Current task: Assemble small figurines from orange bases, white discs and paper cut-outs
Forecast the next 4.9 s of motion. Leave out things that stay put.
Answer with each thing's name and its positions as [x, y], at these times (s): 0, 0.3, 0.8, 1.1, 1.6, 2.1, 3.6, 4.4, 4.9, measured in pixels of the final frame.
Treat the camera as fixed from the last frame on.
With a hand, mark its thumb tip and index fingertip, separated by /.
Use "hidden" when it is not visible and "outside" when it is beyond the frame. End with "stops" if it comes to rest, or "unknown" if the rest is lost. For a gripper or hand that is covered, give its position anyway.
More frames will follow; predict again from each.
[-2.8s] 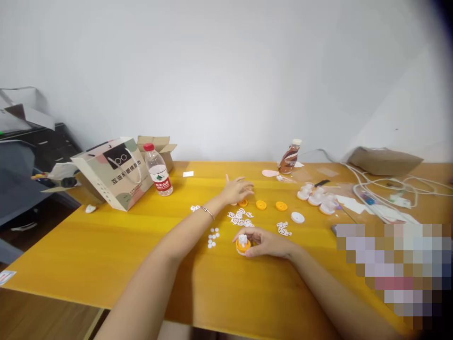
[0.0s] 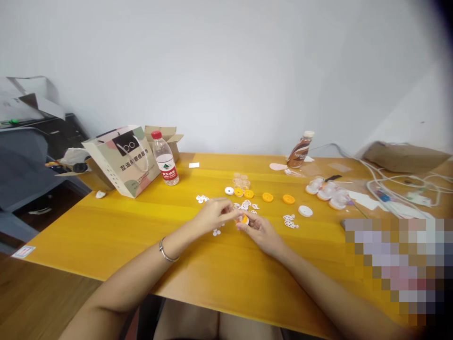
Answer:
orange base with white figurine: [244, 220] [248, 218] [246, 218] [245, 218] [245, 219] [247, 218] [317, 196] [311, 194] [309, 193]
clear plastic dome: [239, 217] [241, 213] [240, 215] [240, 214] [240, 215] [241, 214] [314, 189] [316, 188] [317, 186]
small white wheel: hidden hidden hidden hidden hidden hidden hidden [224, 208] [241, 235]
left hand: [242, 213]/[234, 215] [239, 214]/[247, 206] [243, 215]/[235, 216] [238, 212]/[244, 202] [237, 215]/[243, 208] [237, 214]/[242, 206] [198, 185]/[199, 188] [222, 209]/[221, 209] [230, 205]/[229, 205]
right hand: [238, 222]/[235, 220] [242, 219]/[237, 219] [240, 222]/[236, 213] [244, 220]/[237, 221] [241, 220]/[235, 220] [242, 220]/[237, 218] [307, 196]/[316, 194] [309, 194]/[326, 188] [311, 192]/[326, 188]

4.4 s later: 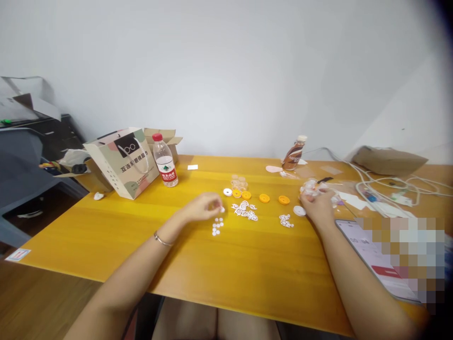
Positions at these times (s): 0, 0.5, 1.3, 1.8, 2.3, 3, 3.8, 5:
small white wheel: [222, 209] [239, 234] hidden hidden hidden hidden hidden hidden
large white disc: [227, 192] [227, 192] [243, 230] [239, 236] [238, 235] [237, 231] [239, 232] [238, 221]
left hand: [221, 209]/[220, 209] [228, 205]/[228, 206] [235, 229]/[236, 232] [230, 226]/[233, 226] [211, 205]/[212, 208] [220, 210]/[219, 212] [238, 233]/[236, 233] [237, 223]/[237, 221]
right hand: [302, 195]/[319, 189] [304, 193]/[318, 189] [303, 187]/[314, 183] [300, 188]/[308, 182] [242, 236]/[240, 222] [240, 238]/[237, 231] [239, 237]/[239, 233] [237, 228]/[235, 219]

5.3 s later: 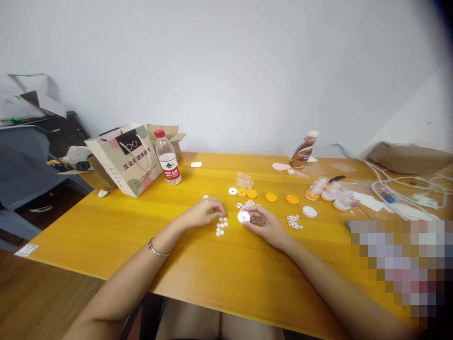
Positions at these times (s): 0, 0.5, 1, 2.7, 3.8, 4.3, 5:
left hand: [223, 214]/[225, 216] [222, 218]/[223, 219] [237, 221]/[237, 220] [225, 266]/[230, 257] [230, 223]/[233, 224] [238, 217]/[239, 219] [240, 217]/[238, 217]

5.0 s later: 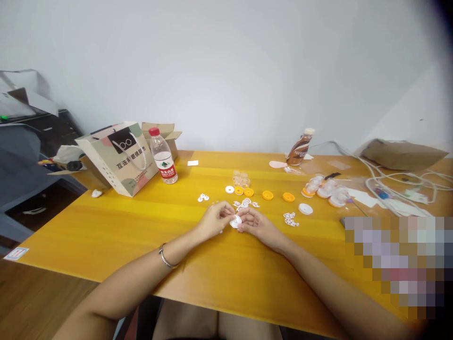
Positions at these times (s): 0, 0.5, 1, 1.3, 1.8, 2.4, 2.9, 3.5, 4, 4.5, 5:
orange round base: [248, 192] [248, 192] [248, 192] [249, 192] [239, 193] [232, 208] [239, 220] [239, 219] [238, 221] [236, 225] [243, 240]
left hand: [236, 216]/[234, 216] [232, 210]/[234, 208] [235, 205]/[237, 206] [245, 193]/[248, 193] [236, 192]/[234, 194] [230, 211]/[236, 202] [237, 226]/[249, 216] [232, 223]/[247, 211] [234, 226]/[247, 214] [238, 233]/[245, 221] [243, 236]/[251, 223]
right hand: [238, 226]/[239, 216] [240, 223]/[236, 209] [240, 225]/[238, 212] [240, 229]/[238, 214] [239, 228]/[236, 215] [239, 225]/[236, 213] [238, 226]/[235, 216] [239, 226]/[239, 214] [237, 228]/[238, 217] [243, 225]/[244, 210] [277, 192]/[286, 203]

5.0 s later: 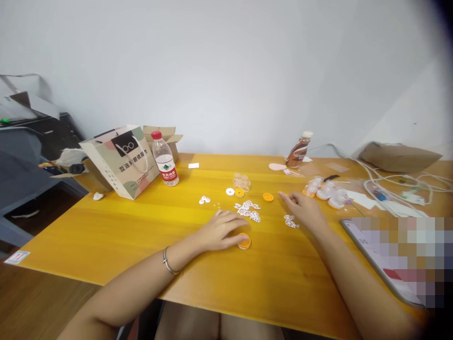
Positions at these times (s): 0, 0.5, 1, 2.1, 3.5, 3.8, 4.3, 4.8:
white patterned cut-out: hidden [253, 217] [253, 209] [240, 227] [241, 218] stops
left hand: [245, 238]/[252, 225] [239, 221]/[244, 217] [234, 216]/[236, 215] [235, 211]/[233, 211] [239, 219]/[240, 213] [239, 220]/[241, 214] [240, 221]/[239, 220] [238, 217]/[240, 217]
right hand: [277, 194]/[286, 205] [252, 219]/[253, 217] [256, 212]/[254, 213] [242, 225]/[235, 211] [244, 221]/[239, 213] [244, 221]/[240, 214] stops

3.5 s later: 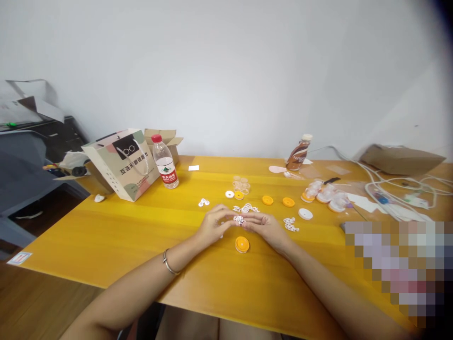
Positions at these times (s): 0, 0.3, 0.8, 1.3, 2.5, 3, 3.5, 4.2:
white patterned cut-out: [237, 219] [238, 219] [238, 221] [239, 220] [245, 213] [241, 217] [239, 220] [239, 221]
right hand: [243, 224]/[238, 215] [243, 223]/[239, 217] [241, 223]/[240, 219] [242, 220]/[240, 219] [249, 213]/[248, 211] [245, 220]/[241, 212] [243, 224]/[238, 214] [242, 224]/[238, 216]

